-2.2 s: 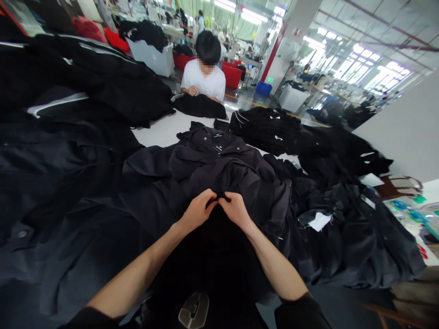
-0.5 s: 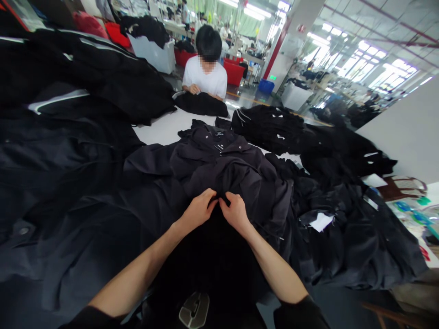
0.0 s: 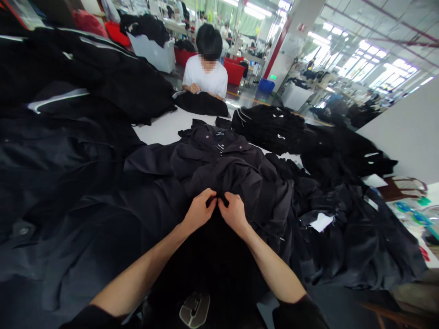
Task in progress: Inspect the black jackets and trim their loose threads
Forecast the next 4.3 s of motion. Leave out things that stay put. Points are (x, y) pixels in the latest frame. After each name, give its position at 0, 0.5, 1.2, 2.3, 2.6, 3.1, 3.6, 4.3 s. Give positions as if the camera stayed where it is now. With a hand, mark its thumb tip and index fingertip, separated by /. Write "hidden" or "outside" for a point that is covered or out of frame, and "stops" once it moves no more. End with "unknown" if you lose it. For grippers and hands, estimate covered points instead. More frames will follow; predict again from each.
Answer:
right hand: (221, 199)/(223, 205) (224, 196)/(227, 205) (225, 195)/(226, 203) (223, 195)/(223, 202) (222, 195)/(224, 203) (221, 192)/(218, 187) (223, 194)/(223, 193) (225, 199)/(223, 199)

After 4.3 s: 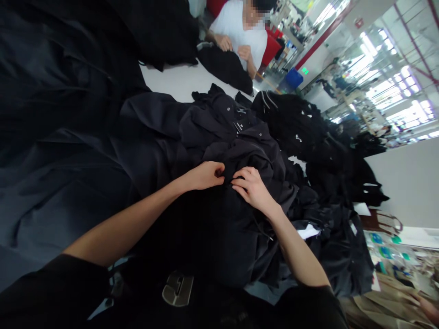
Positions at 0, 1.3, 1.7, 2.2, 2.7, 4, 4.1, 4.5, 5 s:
left hand: (223, 180)/(219, 178) (223, 184)/(212, 185) (226, 185)/(213, 187) (222, 180)/(213, 186) (220, 180)/(211, 185) (219, 179)/(215, 185) (220, 177)/(217, 182) stops
right hand: (233, 186)/(230, 185) (227, 188)/(227, 189) (227, 186)/(226, 192) (224, 181)/(222, 190) (223, 180)/(223, 188) (231, 188)/(228, 183) (242, 186)/(240, 182) (226, 189)/(231, 190) (232, 187)/(231, 195)

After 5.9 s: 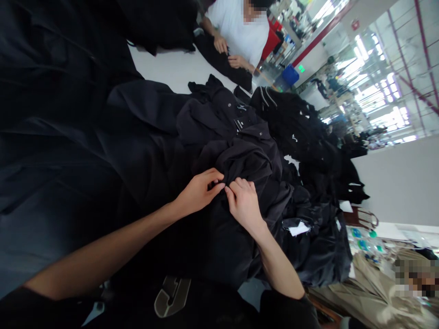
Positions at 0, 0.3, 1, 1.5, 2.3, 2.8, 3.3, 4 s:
black jacket: (218, 211) (218, 211) (220, 211) (220, 208) (224, 205) (224, 205) (229, 205) (229, 203)
left hand: (223, 184)/(224, 184) (222, 187)/(223, 186) (227, 188)/(226, 188) (222, 184)/(225, 182) (212, 168)/(219, 166) (216, 175)/(224, 172) (216, 164)/(224, 160) (217, 156)/(226, 153)
right hand: (227, 187)/(228, 196) (226, 188)/(227, 195) (228, 186)/(230, 199) (233, 181)/(228, 180) (250, 166)/(254, 147) (273, 164)/(268, 157) (278, 171)/(271, 164) (275, 167)/(268, 170)

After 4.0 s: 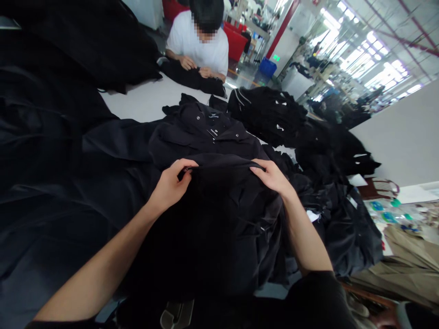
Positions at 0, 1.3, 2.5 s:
left hand: (188, 172)/(197, 167) (212, 184)/(219, 179) (207, 181)/(208, 182)
right hand: (249, 167)/(246, 171) (254, 159)/(247, 157) (212, 193)/(211, 185)

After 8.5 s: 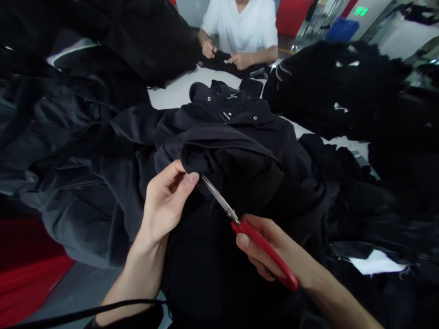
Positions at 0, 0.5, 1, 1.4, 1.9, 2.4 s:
red-handled scissors: (241, 228) (237, 227) (237, 229) (242, 238) (244, 234) (242, 230)
left hand: (198, 175)/(201, 174) (200, 177)/(201, 179) (201, 177)/(205, 174) (200, 174)/(208, 169) (196, 176)/(197, 178) (198, 176)/(196, 183)
right hand: (233, 237)/(242, 246) (224, 246)/(241, 245) (225, 249)/(241, 248) (230, 255)/(242, 255) (233, 254)/(246, 255) (231, 246)/(246, 248)

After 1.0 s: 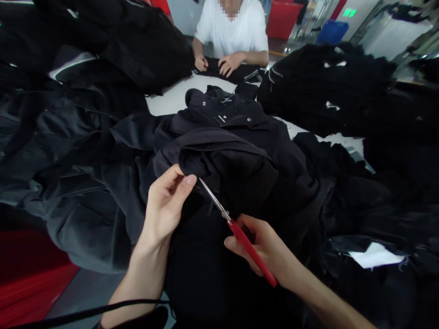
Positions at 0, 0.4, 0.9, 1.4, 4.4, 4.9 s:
black jacket: (217, 212) (217, 210) (216, 210) (216, 209) hidden (340, 241)
red-handled scissors: (233, 226) (238, 233) (239, 229) (238, 225) outside hidden
left hand: (196, 177)/(200, 174) (195, 174)/(203, 169) (192, 176)/(193, 179) (193, 176)/(192, 183) unknown
right hand: (221, 244)/(238, 244) (226, 248)/(239, 250) (227, 247)/(243, 250) (226, 239)/(243, 243) outside unknown

